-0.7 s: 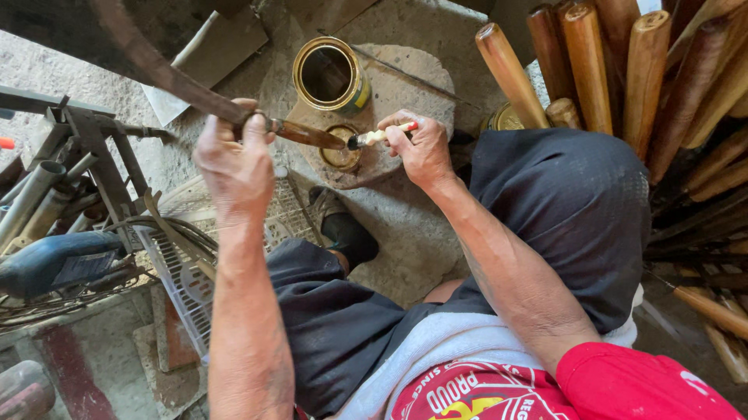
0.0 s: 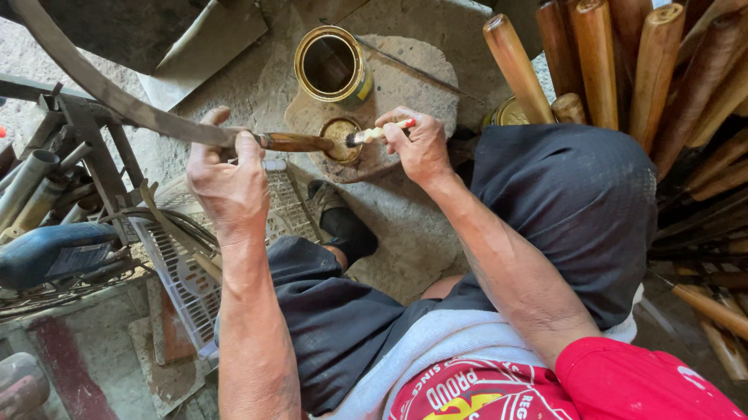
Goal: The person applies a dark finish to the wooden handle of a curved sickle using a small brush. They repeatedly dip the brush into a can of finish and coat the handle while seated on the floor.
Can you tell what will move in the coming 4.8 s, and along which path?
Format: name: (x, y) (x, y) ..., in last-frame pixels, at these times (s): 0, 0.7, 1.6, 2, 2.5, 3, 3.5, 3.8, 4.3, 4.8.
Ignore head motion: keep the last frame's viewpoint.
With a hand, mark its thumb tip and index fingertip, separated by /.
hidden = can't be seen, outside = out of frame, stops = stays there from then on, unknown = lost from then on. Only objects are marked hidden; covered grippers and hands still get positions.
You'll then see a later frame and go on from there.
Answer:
curved sickle with wooden handle: (187, 129) (188, 128) (200, 160) (192, 157) (193, 151) (196, 156) (197, 152) (209, 150) (204, 132) (217, 114)
small brush with pale handle: (374, 134) (372, 137) (372, 136) (372, 138) (373, 136) (372, 136) (376, 132) (373, 133) (364, 130) (374, 87)
left hand: (243, 135)/(232, 113) (256, 121)/(253, 119) (261, 146)/(255, 134) (242, 144)/(241, 135) (252, 142)/(248, 134) (258, 143)/(253, 133) (255, 140)/(251, 128) (264, 139)/(260, 129) (260, 125)/(254, 119) (274, 117)/(267, 111)
right hand: (388, 125)/(380, 127) (387, 128)/(378, 130) (384, 129)/(376, 130) (385, 130)/(377, 131) (385, 128)/(377, 129) (384, 128)/(376, 129) (388, 126)/(381, 125) (387, 126)/(379, 126) (384, 124)/(373, 123) (414, 86)/(399, 81)

